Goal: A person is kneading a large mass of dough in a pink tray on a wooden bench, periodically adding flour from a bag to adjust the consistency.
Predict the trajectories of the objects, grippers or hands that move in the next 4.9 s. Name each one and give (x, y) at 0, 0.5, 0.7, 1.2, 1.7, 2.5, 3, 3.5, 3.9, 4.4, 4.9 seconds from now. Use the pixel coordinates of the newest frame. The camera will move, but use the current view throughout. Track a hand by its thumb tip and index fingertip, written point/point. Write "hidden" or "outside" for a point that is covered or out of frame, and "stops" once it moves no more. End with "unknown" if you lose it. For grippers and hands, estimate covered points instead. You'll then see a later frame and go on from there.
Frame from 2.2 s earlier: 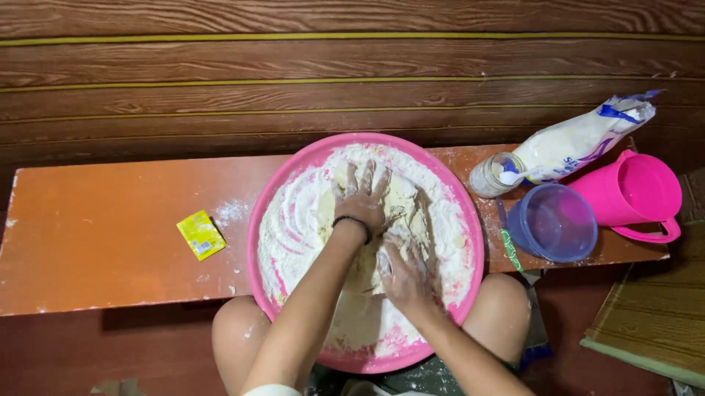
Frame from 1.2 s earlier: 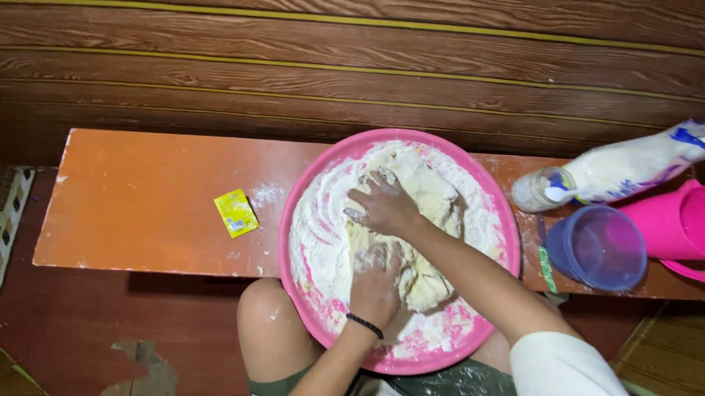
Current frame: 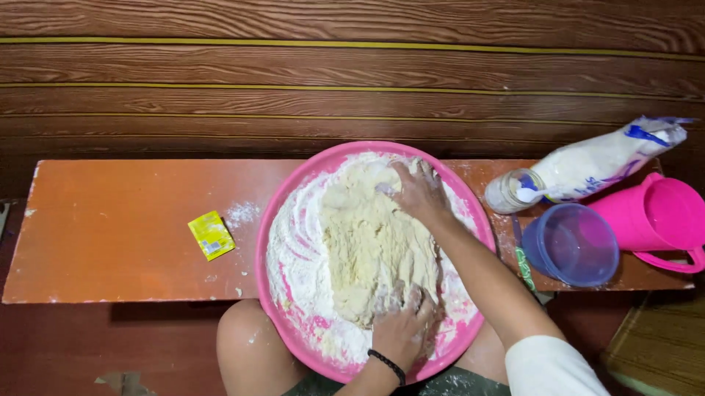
large pale dough mass: (378, 242) (377, 253) (378, 240) (381, 238) (383, 242) (385, 233) (384, 240) (383, 256) (378, 258) (379, 253) (412, 140)
left hand: (421, 321)/(429, 295) (414, 377)/(432, 328) (367, 365)/(385, 336) (312, 265)/(302, 245) (347, 274)/(355, 241) (355, 196)/(342, 183) (356, 207)/(347, 202) (360, 211)/(352, 187) (330, 250)/(329, 225) (352, 252)/(354, 223) (364, 211)/(346, 151)
right hand: (382, 189)/(392, 160) (332, 206)/(305, 176) (282, 258)/(276, 223) (338, 293)/(326, 268) (442, 235)/(441, 204) (394, 201)/(421, 170) (400, 207)/(420, 180) (402, 243)/(409, 205) (402, 258)/(409, 219) (395, 214)/(419, 196) (458, 164)/(480, 123)

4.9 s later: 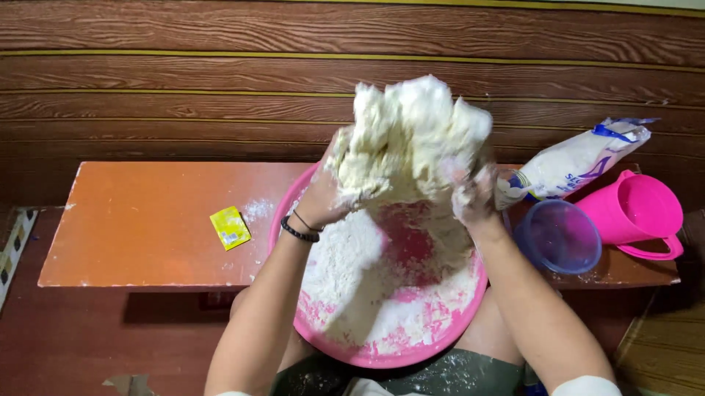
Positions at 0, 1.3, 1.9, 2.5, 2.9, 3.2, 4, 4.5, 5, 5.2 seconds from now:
large pale dough mass: (410, 143) (378, 251) (375, 257) (393, 279) (389, 268) (384, 263) (380, 238) (380, 246) (387, 239) (389, 244)
left hand: (369, 203)/(354, 152) (388, 322)/(396, 289) (413, 308)/(407, 269) (367, 273)/(366, 244) (349, 251)/(345, 219) (334, 225)/(334, 203) (355, 259)/(364, 244) (364, 301)/(383, 270) (355, 241)/(353, 227) (364, 247)/(357, 233)
right hand: (449, 162)/(466, 128) (344, 187)/(356, 169) (374, 229)/(367, 201) (415, 290)/(410, 265) (391, 229)/(411, 212) (405, 211)/(414, 195) (403, 292)/(387, 249) (405, 297)/(390, 271) (423, 243)/(412, 208) (406, 237)/(407, 217)

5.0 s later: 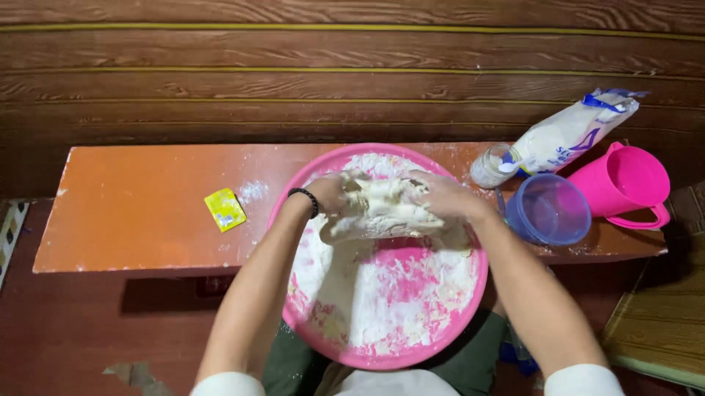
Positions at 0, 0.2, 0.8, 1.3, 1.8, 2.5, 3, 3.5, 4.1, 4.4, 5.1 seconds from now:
large pale dough mass: (381, 209) (383, 215) (374, 205) (373, 193) (377, 191) (375, 173) (366, 170) (379, 166) (400, 158) (399, 170) (365, 228)
left hand: (349, 212)/(347, 199) (359, 219)/(352, 206) (354, 200)/(354, 176) (348, 193)/(351, 168) (353, 211)/(359, 173) (347, 187)/(351, 152) (333, 189)/(302, 180) (335, 177)/(327, 176) (396, 161)/(387, 125) (397, 156)/(399, 114) (350, 264)/(366, 251)
right hand: (416, 210)/(405, 178) (400, 207)/(401, 188) (376, 184)/(385, 176) (370, 202)/(392, 184) (394, 191)/(404, 173) (399, 173)/(402, 149) (380, 189)/(399, 169) (385, 155)/(385, 110) (413, 171)/(412, 112) (405, 167)/(419, 125) (399, 259)/(397, 232)

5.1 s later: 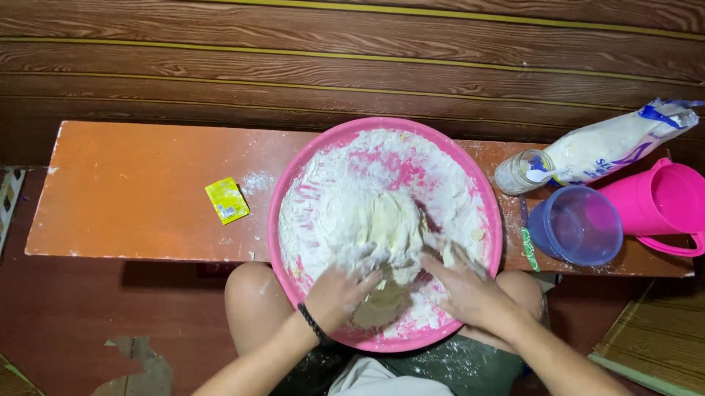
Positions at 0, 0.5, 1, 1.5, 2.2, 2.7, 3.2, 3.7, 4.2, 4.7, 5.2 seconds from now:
large pale dough mass: (380, 244) (384, 256) (393, 234) (389, 213) (390, 248) (381, 262) (385, 241) (386, 239) (380, 232) stops
left hand: (361, 280)/(380, 270) (367, 268)/(377, 240) (366, 225)/(365, 191) (368, 169)/(366, 146) (369, 227)/(361, 229) (387, 295)/(371, 258) (381, 307)/(394, 273) (379, 300)/(389, 270) (386, 289)/(395, 263) (379, 291)/(390, 264) (374, 287)/(390, 261)
right hand: (417, 284)/(415, 251) (382, 227)/(390, 208) (395, 202)/(400, 185) (406, 165)/(409, 156) (403, 308)/(388, 280) (381, 251)/(389, 225) (371, 191)/(376, 171) (397, 237)/(404, 210) (387, 170)/(399, 151) (355, 205)/(365, 189) (355, 187)/(365, 165)

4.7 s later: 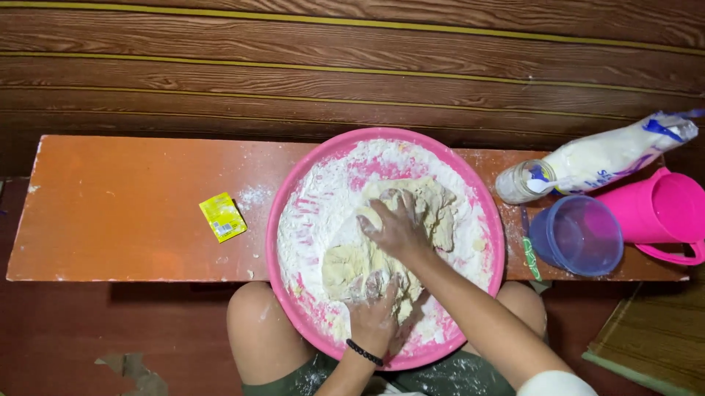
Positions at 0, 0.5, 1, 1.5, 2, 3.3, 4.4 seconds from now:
large pale dough mass: (391, 242) (388, 246) (384, 233) (390, 228) (379, 227) (380, 236) (381, 224)
left hand: (383, 303)/(394, 276) (378, 300)/(394, 273) (385, 300)/(398, 277) (382, 308)/(395, 291) (377, 314)/(387, 288) (371, 315)/(393, 287) (334, 345)/(356, 302)
right hand: (359, 220)/(368, 201) (360, 202)/(368, 178) (392, 209)/(396, 186) (363, 256)/(334, 221) (308, 204)/(314, 193) (386, 221)/(395, 198) (313, 259)/(302, 241)

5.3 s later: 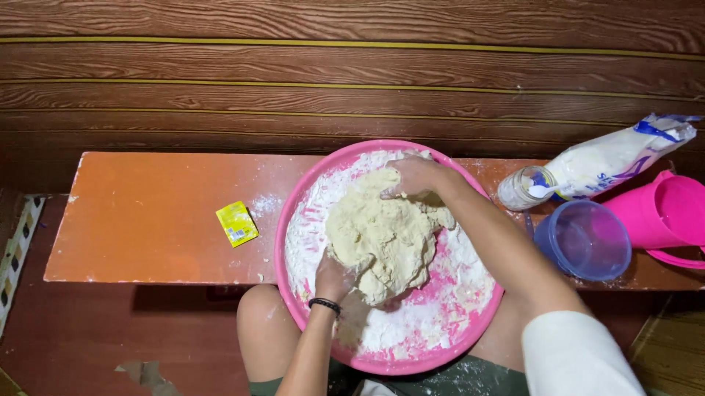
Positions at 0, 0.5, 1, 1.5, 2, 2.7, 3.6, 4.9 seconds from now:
large pale dough mass: (383, 233) (397, 249) (409, 206) (402, 250) (395, 238) (396, 237) (389, 235) (389, 245)
left hand: (354, 273)/(332, 247) (365, 244)/(356, 241) (370, 227)/(363, 190) (389, 272)/(393, 251) (403, 291)/(402, 257) (404, 301)/(395, 270) (430, 292)/(421, 254) (422, 320)/(436, 304)
right hand: (384, 202)/(383, 174) (419, 219)/(414, 193) (456, 236)/(459, 199) (426, 268)/(421, 235) (414, 211)/(411, 191) (333, 216)/(336, 195) (399, 219)/(402, 187) (408, 186)/(423, 175)

